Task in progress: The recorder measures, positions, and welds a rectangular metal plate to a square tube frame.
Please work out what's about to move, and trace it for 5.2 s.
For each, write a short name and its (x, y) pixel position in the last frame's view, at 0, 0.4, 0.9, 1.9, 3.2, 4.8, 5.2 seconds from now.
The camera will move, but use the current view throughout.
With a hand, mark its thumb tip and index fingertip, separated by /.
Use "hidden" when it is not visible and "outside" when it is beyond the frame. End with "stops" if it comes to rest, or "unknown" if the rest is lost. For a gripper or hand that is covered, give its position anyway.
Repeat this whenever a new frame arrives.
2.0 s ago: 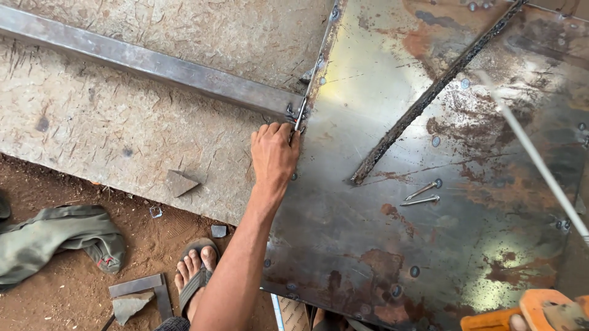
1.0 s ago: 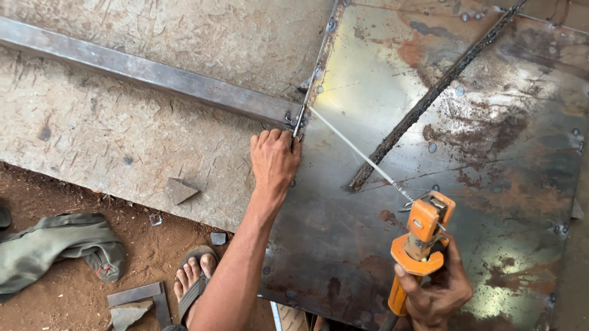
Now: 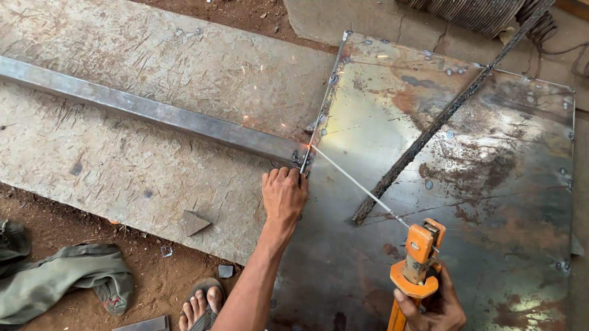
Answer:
long dark rebar rod: (445, 114) (445, 114) (445, 114) (445, 114) hidden (429, 95) (402, 113)
steel nail: (305, 160) (302, 162) (304, 160) (305, 160) (316, 154) stops
left hand: (304, 174)/(297, 178) (303, 176)/(298, 178) (303, 173)/(296, 178) (304, 173)/(297, 177) (350, 173)/(342, 164) (440, 86)/(427, 90) (402, 106)/(393, 109)

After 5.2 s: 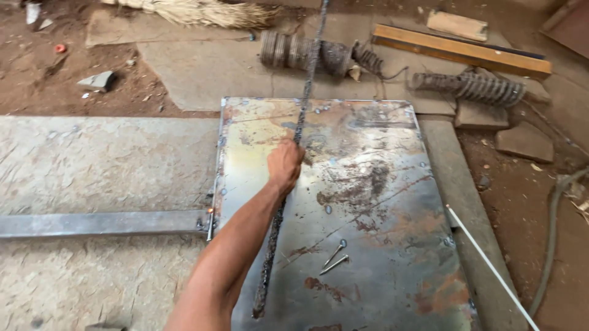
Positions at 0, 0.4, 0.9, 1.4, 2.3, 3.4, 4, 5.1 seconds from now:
orange electrode holder with welding rod: hidden hidden outside (337, 326) (335, 329) (334, 328) (333, 327) (337, 330)
long dark rebar rod: (294, 154) (276, 190) (299, 156) stops
left hand: (295, 148)/(290, 153) (281, 192)/(273, 191) outside outside outside outside outside outside

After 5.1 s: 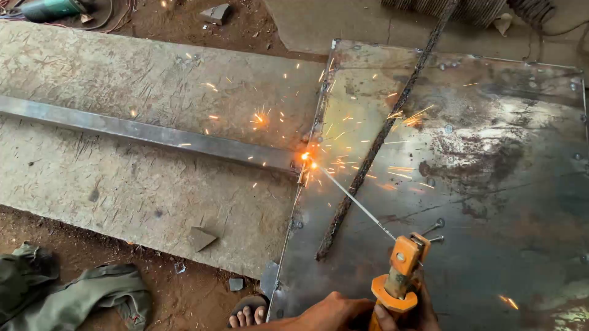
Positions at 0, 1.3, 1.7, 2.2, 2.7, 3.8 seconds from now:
left hand: (361, 326)/(375, 305) outside/(371, 309) outside/(375, 306) (363, 330)/(379, 305) outside/(374, 307) outside/(376, 310)

